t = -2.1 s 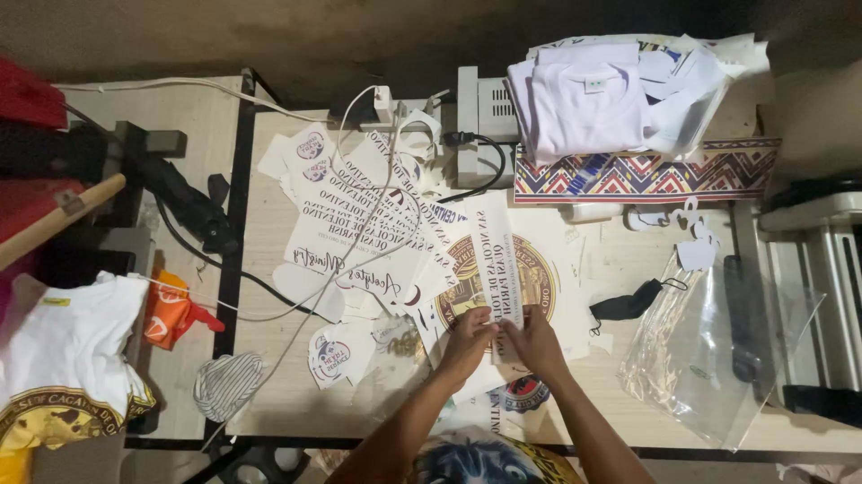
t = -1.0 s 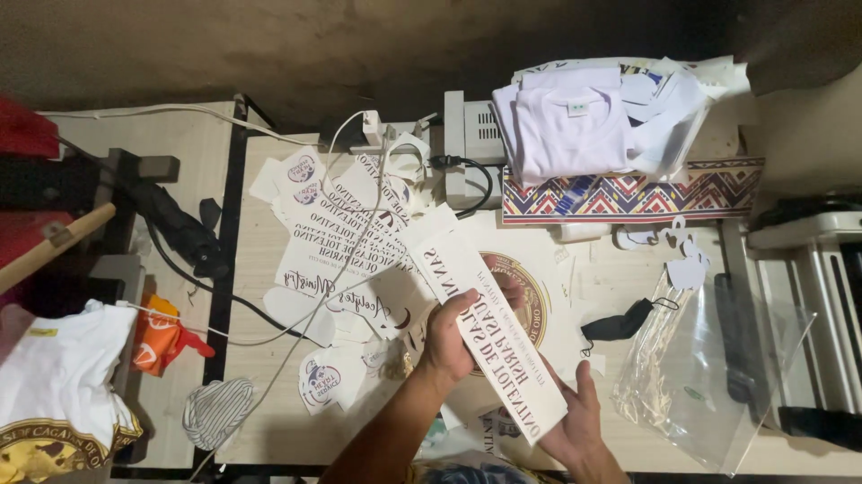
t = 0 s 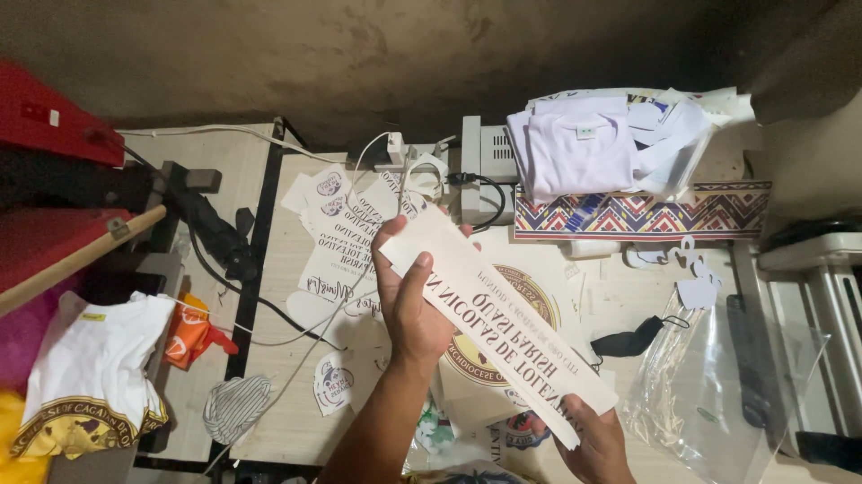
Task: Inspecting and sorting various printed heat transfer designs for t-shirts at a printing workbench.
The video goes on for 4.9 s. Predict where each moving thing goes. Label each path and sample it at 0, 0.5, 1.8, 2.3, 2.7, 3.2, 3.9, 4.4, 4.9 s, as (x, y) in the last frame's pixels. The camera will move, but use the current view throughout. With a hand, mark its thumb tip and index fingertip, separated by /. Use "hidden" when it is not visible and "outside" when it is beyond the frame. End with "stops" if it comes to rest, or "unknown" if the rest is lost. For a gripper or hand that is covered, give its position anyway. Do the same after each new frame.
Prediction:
stack of white lettered transfer strips: (493, 323) (476, 323) (482, 346) (471, 355) (438, 359) (433, 349) (420, 338) (431, 335) (429, 335)
single white lettered transfer strip: hidden hidden (540, 234) (558, 232) (577, 215) (628, 192) (515, 320) (524, 326) (525, 311)
left hand: (429, 261)/(402, 215) (485, 309)/(516, 301) (482, 336)/(514, 337) (473, 343)/(502, 350) (440, 344)/(466, 351) (429, 336)/(458, 340) (417, 328)/(444, 330) (425, 324)/(450, 323) (424, 323)/(449, 323)
right hand: (571, 399)/(553, 369) (580, 335)/(562, 312) (582, 216)/(581, 222) (604, 202)/(601, 214) (655, 177)/(659, 177) (724, 166)/(723, 176) (537, 390)/(532, 375) (541, 365)/(560, 351) (549, 357)/(558, 347)

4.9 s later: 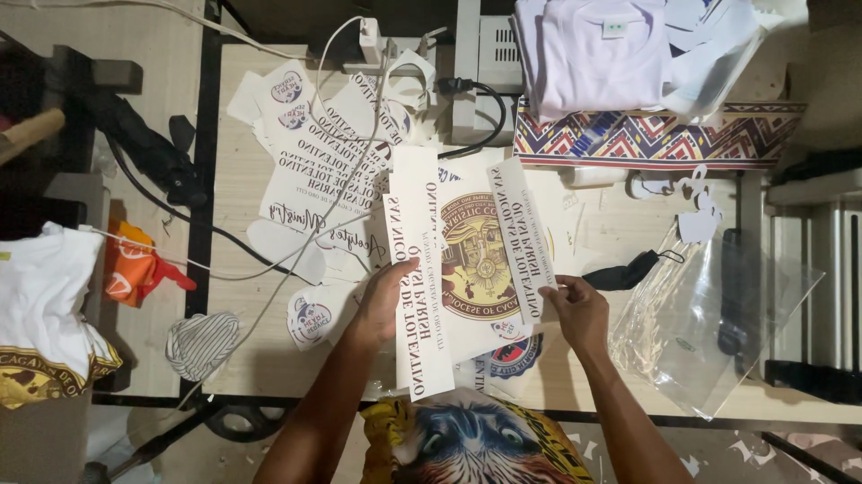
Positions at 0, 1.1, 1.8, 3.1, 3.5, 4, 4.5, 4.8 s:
stack of white lettered transfer strips: (420, 273) (457, 265) (485, 261) (477, 329) (443, 297) (471, 280) (484, 269) (486, 286)
single white lettered transfer strip: (521, 242) (494, 269) hidden hidden hidden hidden hidden hidden
left hand: (415, 260)/(442, 259) (436, 238)/(472, 232) (478, 286)/(493, 275) (483, 340)/(504, 336) (445, 272)/(465, 270) (442, 229)/(487, 228) (489, 274)/(501, 261) (493, 285)/(499, 269)
right hand: (545, 291)/(554, 280) (512, 337)/(505, 316) (532, 273)/(550, 232) (615, 214)/(614, 207) (840, 144)/(839, 141) (511, 357)/(511, 344) (538, 250)/(547, 223) (511, 249)/(522, 248)

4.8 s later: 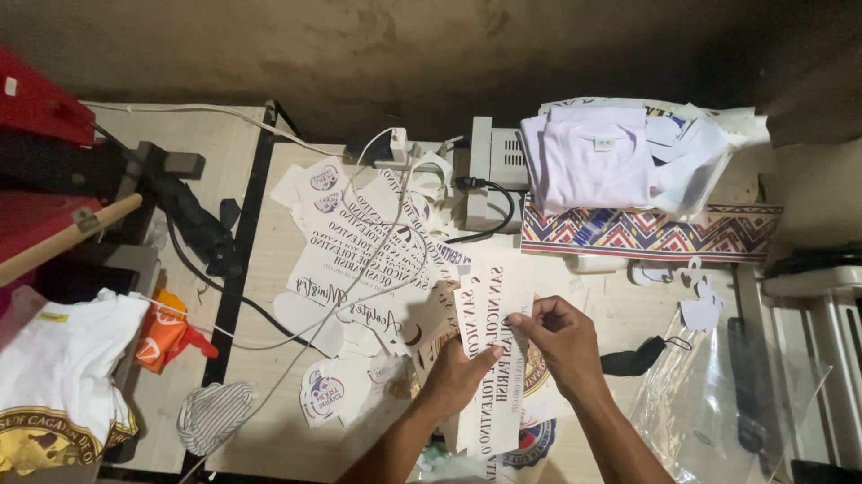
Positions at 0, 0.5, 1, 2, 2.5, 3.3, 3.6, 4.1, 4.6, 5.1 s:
stack of white lettered transfer strips: (493, 352) (498, 355) (496, 354) (508, 353) (502, 346) (509, 341) (489, 335) (460, 305) (503, 310) (467, 308)
left hand: (499, 350)/(505, 337) (490, 341)/(502, 329) (489, 340)/(499, 330) (479, 331)/(496, 321) (490, 329)/(498, 322) (485, 325)/(502, 322) (469, 318)/(487, 313) (442, 299)/(473, 280) (489, 356)/(494, 312) (437, 301)/(443, 273)
right hand: (515, 319)/(525, 319) (527, 313)/(523, 323) (526, 312)/(534, 312) (555, 312)/(546, 301) (530, 330)/(528, 325) (538, 324)/(535, 312) (551, 325)/(545, 322) (659, 315)/(638, 304) (581, 312)/(573, 293) (611, 341)/(599, 311)

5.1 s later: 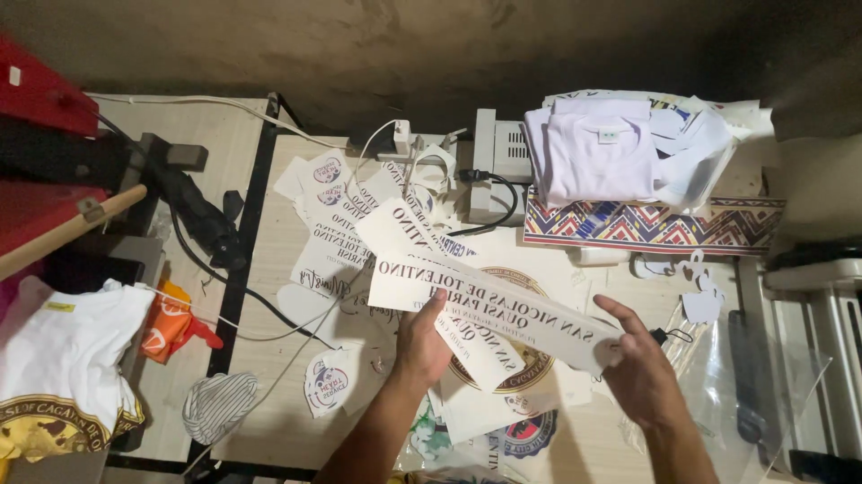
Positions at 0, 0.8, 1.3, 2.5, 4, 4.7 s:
stack of white lettered transfer strips: (471, 302) (458, 302) (507, 341) (460, 340) (453, 316) (465, 324)
left hand: (442, 295)/(447, 268) (460, 308)/(475, 286) (500, 371)/(525, 346) (443, 313)/(466, 302) (401, 289)/(415, 254) (443, 293)/(451, 262)
right hand: (615, 335)/(603, 306) (528, 377)/(523, 356) (530, 289)/(511, 287) (630, 268)/(623, 256) (532, 364)/(512, 338) (556, 348)/(534, 334)

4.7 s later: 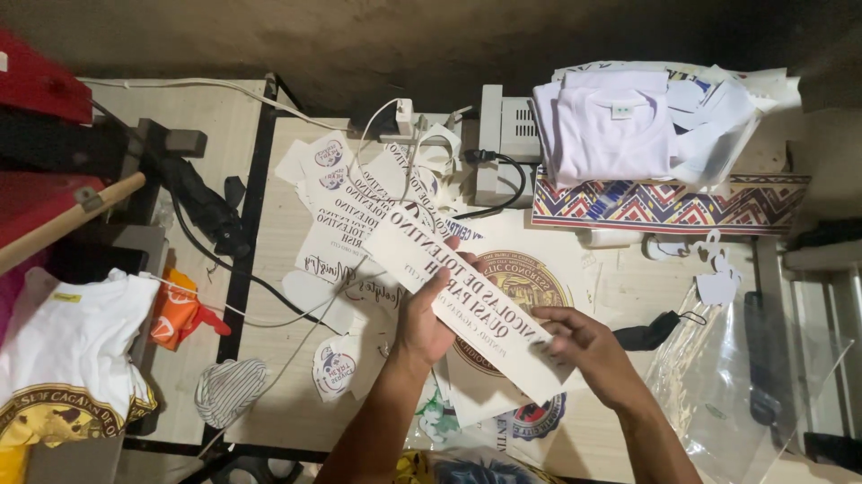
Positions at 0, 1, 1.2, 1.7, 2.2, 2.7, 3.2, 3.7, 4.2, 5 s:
stack of white lettered transfer strips: (469, 304) (484, 293) (487, 295) (487, 294) (479, 290) (485, 293) (488, 296) (502, 315) (465, 306) (480, 304)
left hand: (446, 273)/(454, 241) (462, 285)/(475, 263) (463, 287)/(479, 266) (462, 288)/(472, 265) (470, 293)/(475, 268) (471, 297)/(475, 269) (481, 303)/(483, 271) (482, 313)/(489, 289) (477, 299)/(493, 281) (475, 288)/(513, 288)
right hand: (562, 326)/(540, 313) (556, 324)/(560, 326) (559, 321)/(552, 329) (556, 321)/(557, 320) (541, 328)/(544, 324) (556, 321)/(550, 308) (538, 331)/(542, 324) (544, 328)/(537, 321) (578, 316)/(577, 292) (511, 347)/(516, 313)

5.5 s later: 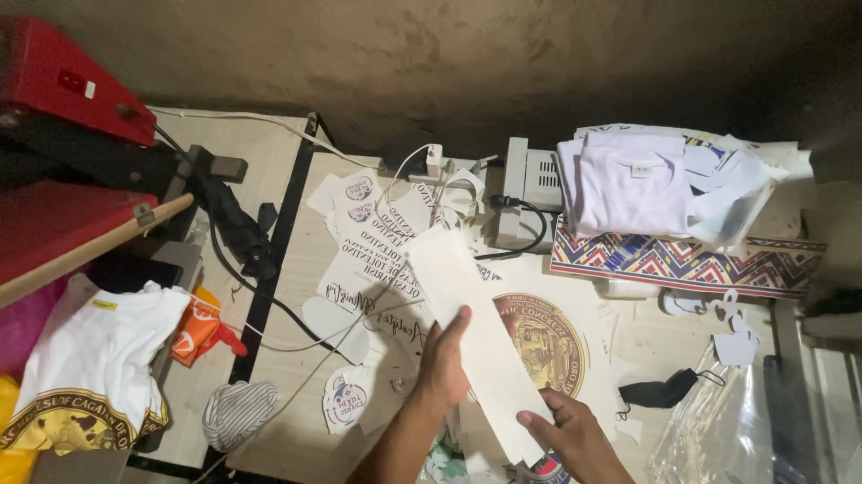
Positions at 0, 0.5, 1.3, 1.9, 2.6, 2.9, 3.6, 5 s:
stack of white lettered transfer strips: (482, 344) (486, 341) (497, 355) (516, 372) (528, 372) (535, 391) (544, 391) (499, 428)
left hand: (466, 308)/(491, 297) (437, 297)/(463, 291) (432, 301)/(454, 287) (428, 332)/(441, 311) (444, 342)/(458, 320) (426, 344)/(460, 336) (469, 383)/(476, 374) (413, 426)/(424, 417)
right hand: (521, 415)/(517, 404) (543, 404)/(534, 384) (561, 419)/(552, 405) (593, 417)/(609, 365) (619, 398)/(606, 375) (638, 410)/(620, 382) (612, 420)/(604, 397) (587, 420)/(574, 409)

